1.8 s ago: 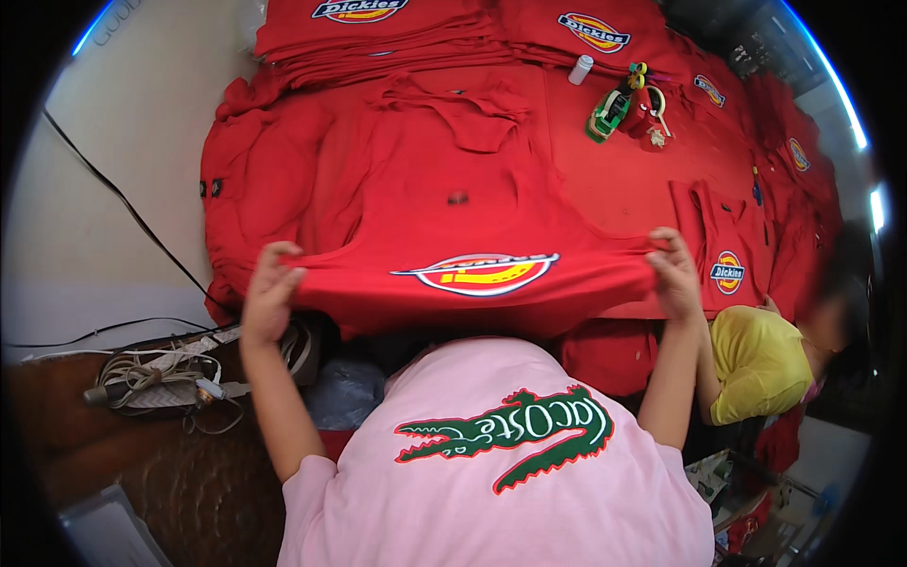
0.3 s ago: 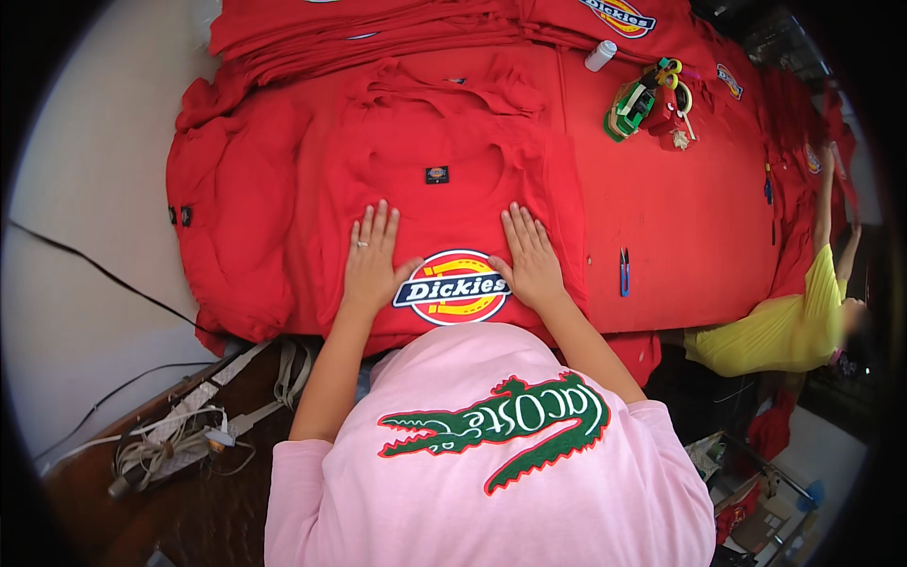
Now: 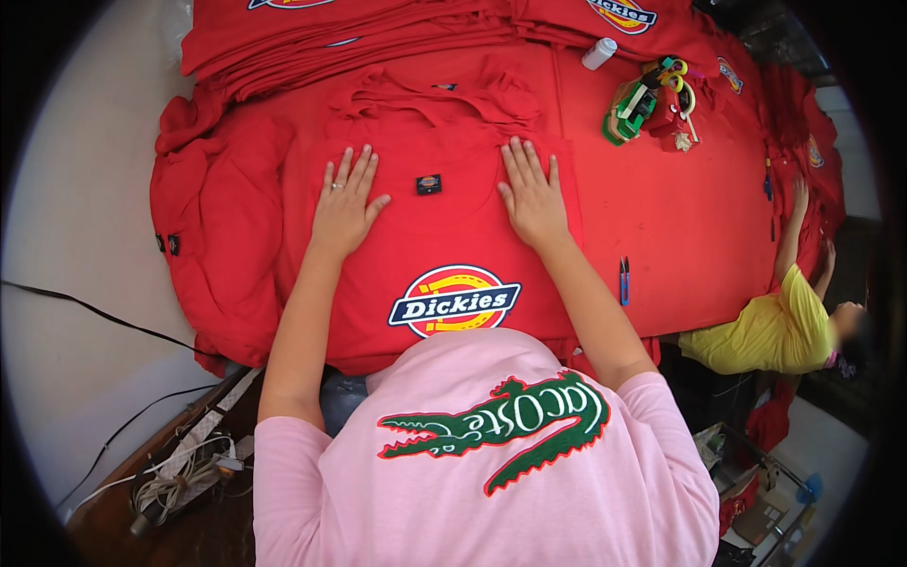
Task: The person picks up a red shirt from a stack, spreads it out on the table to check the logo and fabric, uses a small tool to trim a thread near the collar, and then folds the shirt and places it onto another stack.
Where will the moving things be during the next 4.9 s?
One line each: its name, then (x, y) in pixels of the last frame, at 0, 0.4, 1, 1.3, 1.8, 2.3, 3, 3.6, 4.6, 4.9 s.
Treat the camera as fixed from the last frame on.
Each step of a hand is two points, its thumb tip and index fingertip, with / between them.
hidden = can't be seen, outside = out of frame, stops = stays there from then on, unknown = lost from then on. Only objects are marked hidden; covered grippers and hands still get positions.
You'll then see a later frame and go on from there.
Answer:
red Dickies tank top: (442, 262) (446, 264) (448, 282) (446, 300) (445, 300) (450, 223) (445, 228) (379, 432) (348, 476) (348, 476)
left hand: (387, 198)/(373, 155) (330, 186)/(324, 163) (369, 419)/(370, 420) (368, 426)/(370, 422) (381, 446)/(386, 431) (331, 256)/(310, 230) (342, 336)/(335, 326) (328, 553)/(321, 551) (409, 468)/(411, 470) (340, 353)/(335, 348)
right hand: (504, 184)/(509, 147) (536, 159)/(534, 135) (553, 405)/(552, 398) (552, 414)/(550, 405) (562, 387)/(558, 376) (578, 210)/(588, 190) (630, 254)/(626, 245) (425, 350)/(391, 329) (526, 338)/(513, 324) (599, 297)/(598, 287)

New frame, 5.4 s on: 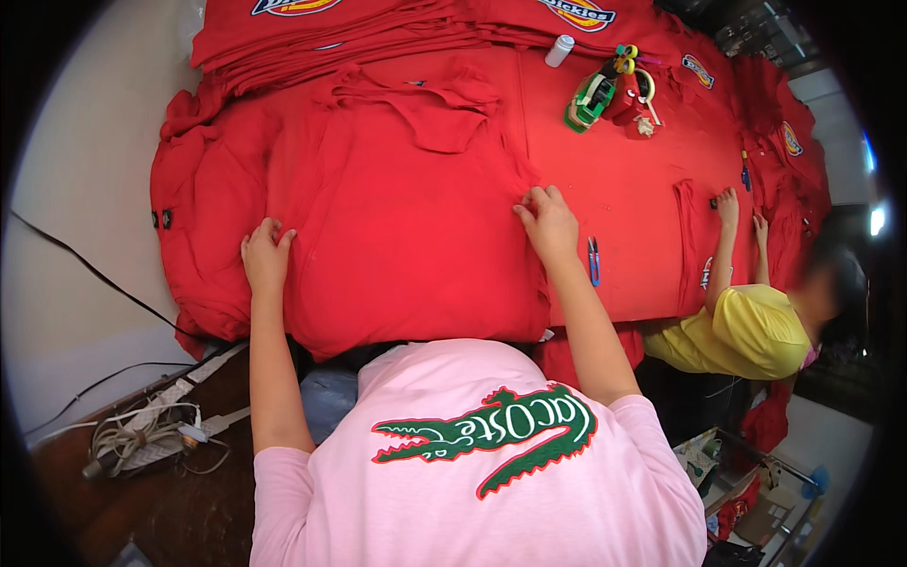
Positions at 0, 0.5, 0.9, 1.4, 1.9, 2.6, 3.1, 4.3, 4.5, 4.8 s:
red Dickies tank top: (418, 227) (398, 223) (418, 251) (414, 256) (427, 243) (405, 265) (407, 265) (393, 215) (451, 199) (451, 199)
left hand: (288, 236)/(276, 224) (287, 259)/(282, 252) (316, 268)/(298, 264) (303, 321)/(289, 306) (341, 169)/(333, 157) (303, 322)/(303, 315) (306, 312)/(304, 303) (173, 111)/(186, 88) (162, 163)/(199, 114) unknown
right hand: (519, 209)/(529, 200) (576, 238)/(584, 236) (562, 246)/(573, 224) (532, 160)/(529, 162) (537, 160)/(535, 154) (527, 282)/(517, 267) (550, 265)/(554, 238) (651, 113)/(638, 101) (619, 145)/(610, 130) (568, 287)/(569, 273)

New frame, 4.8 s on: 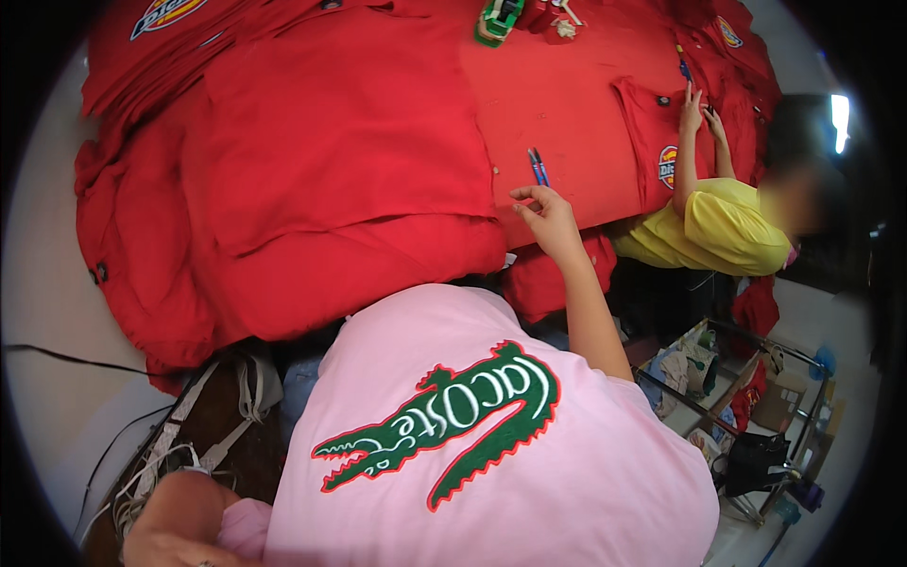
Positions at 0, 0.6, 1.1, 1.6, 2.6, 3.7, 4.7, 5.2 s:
red Dickies tank top: (347, 128) (329, 130) (334, 140) (337, 124) (285, 163) (344, 153) outside hidden
right hand: (520, 207)/(518, 193) (509, 196)/(499, 185) (438, 212)/(435, 194) (395, 195)/(397, 192) (380, 96)/(373, 80) (715, 100)/(707, 98) unknown

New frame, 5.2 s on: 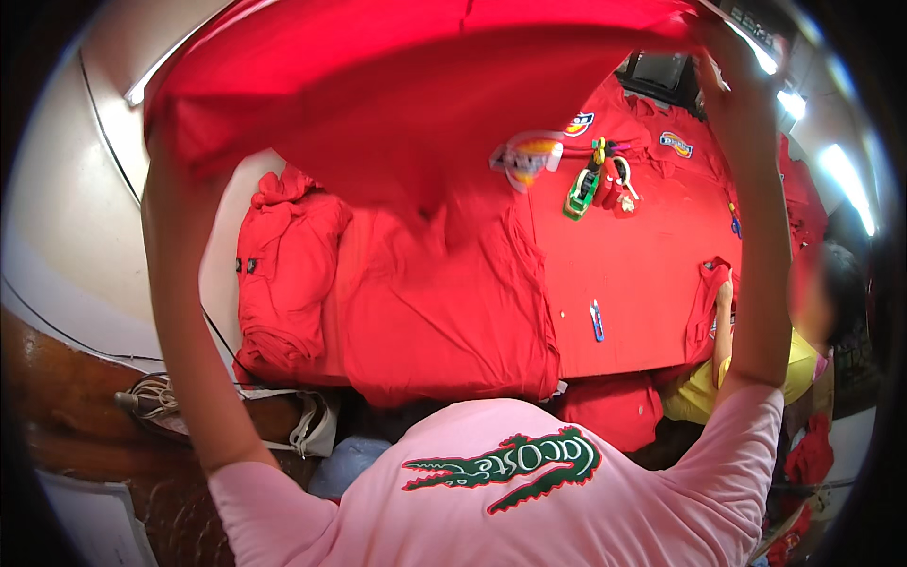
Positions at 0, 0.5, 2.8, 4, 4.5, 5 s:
red Dickies tank top: (425, 99) (459, 278) (454, 262) (441, 296) stops
blue thread snips: (597, 322) (597, 322) (599, 320) (471, 275) (462, 275) (456, 268)
left hand: (238, 158)/(183, 103) (358, 377)/(358, 370) (461, 236)/(450, 230) (438, 281)/(436, 284) (437, 280)/(436, 280) unknown
right hand: (702, 57)/(690, 32) (577, 360)/(574, 353) (598, 332)/(609, 321) (465, 291)/(467, 288) (457, 294)/(457, 293) (453, 288)/(451, 288)

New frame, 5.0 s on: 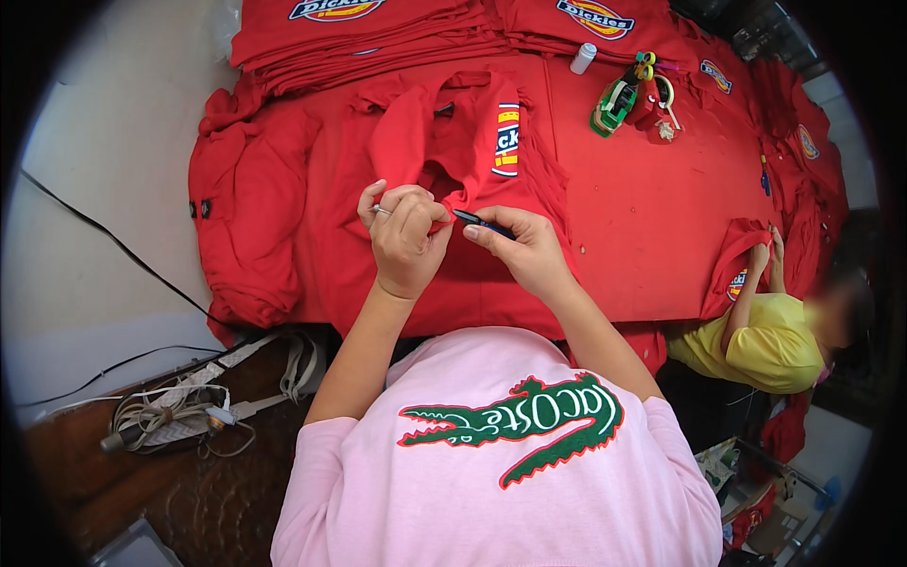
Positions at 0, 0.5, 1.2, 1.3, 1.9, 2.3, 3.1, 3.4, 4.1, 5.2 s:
red Dickies tank top: (454, 243) (453, 242) (455, 238) (456, 226) (451, 230) (468, 207) (536, 153) (490, 215) (450, 216) (443, 215)
blue thread snips: (483, 224) (479, 221) (475, 210) (500, 190) (616, 242) (609, 253) stops
right hand: (470, 233)/(466, 228) (468, 230)/(467, 228) (477, 216)/(473, 221) (499, 199)/(496, 203) (611, 240)/(622, 240) (422, 288)/(380, 267) (804, 143)/(773, 98) (766, 253)/(753, 237) (505, 273)/(498, 243) (476, 175)/(486, 139)

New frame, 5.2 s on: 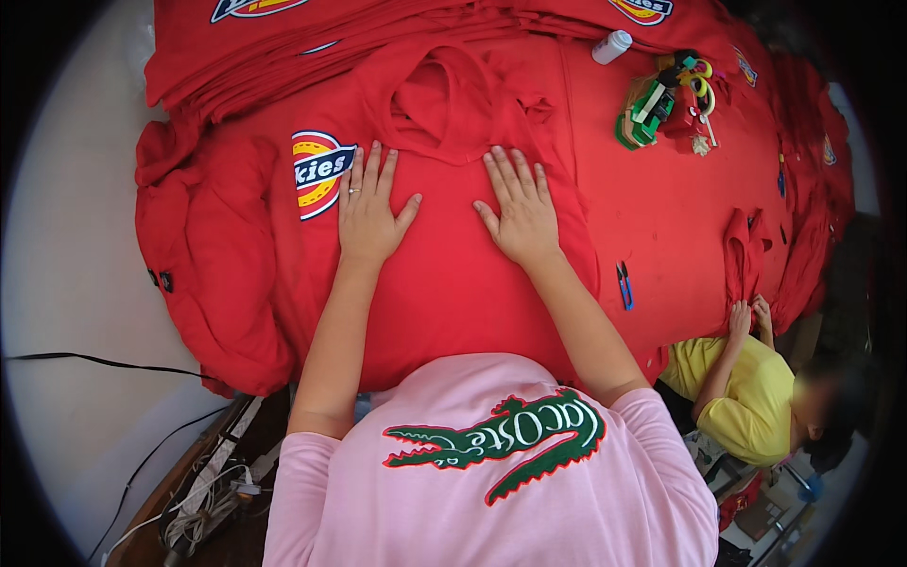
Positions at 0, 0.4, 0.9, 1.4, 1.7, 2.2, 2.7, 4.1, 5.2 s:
red Dickies tank top: (439, 241) (445, 242) (449, 249) (445, 246) (445, 252) (448, 258) (450, 259) (416, 250) (443, 218)
left hand: (419, 197)/(397, 151) (413, 199)/(390, 157) (371, 336)/(339, 313) (371, 352)/(339, 336) (454, 346)/(441, 314) (461, 378)/(459, 366) (469, 378)/(466, 379) (501, 314)/(492, 264) (397, 296)/(435, 279)
right hand: (479, 203)/(491, 156) (485, 202)/(497, 158) (545, 315)/(560, 281) (559, 333)/(570, 306) (513, 342)/(515, 307) (558, 384)/(568, 360) (515, 392)/(511, 380) (663, 238)/(666, 223) (688, 144)/(696, 140)

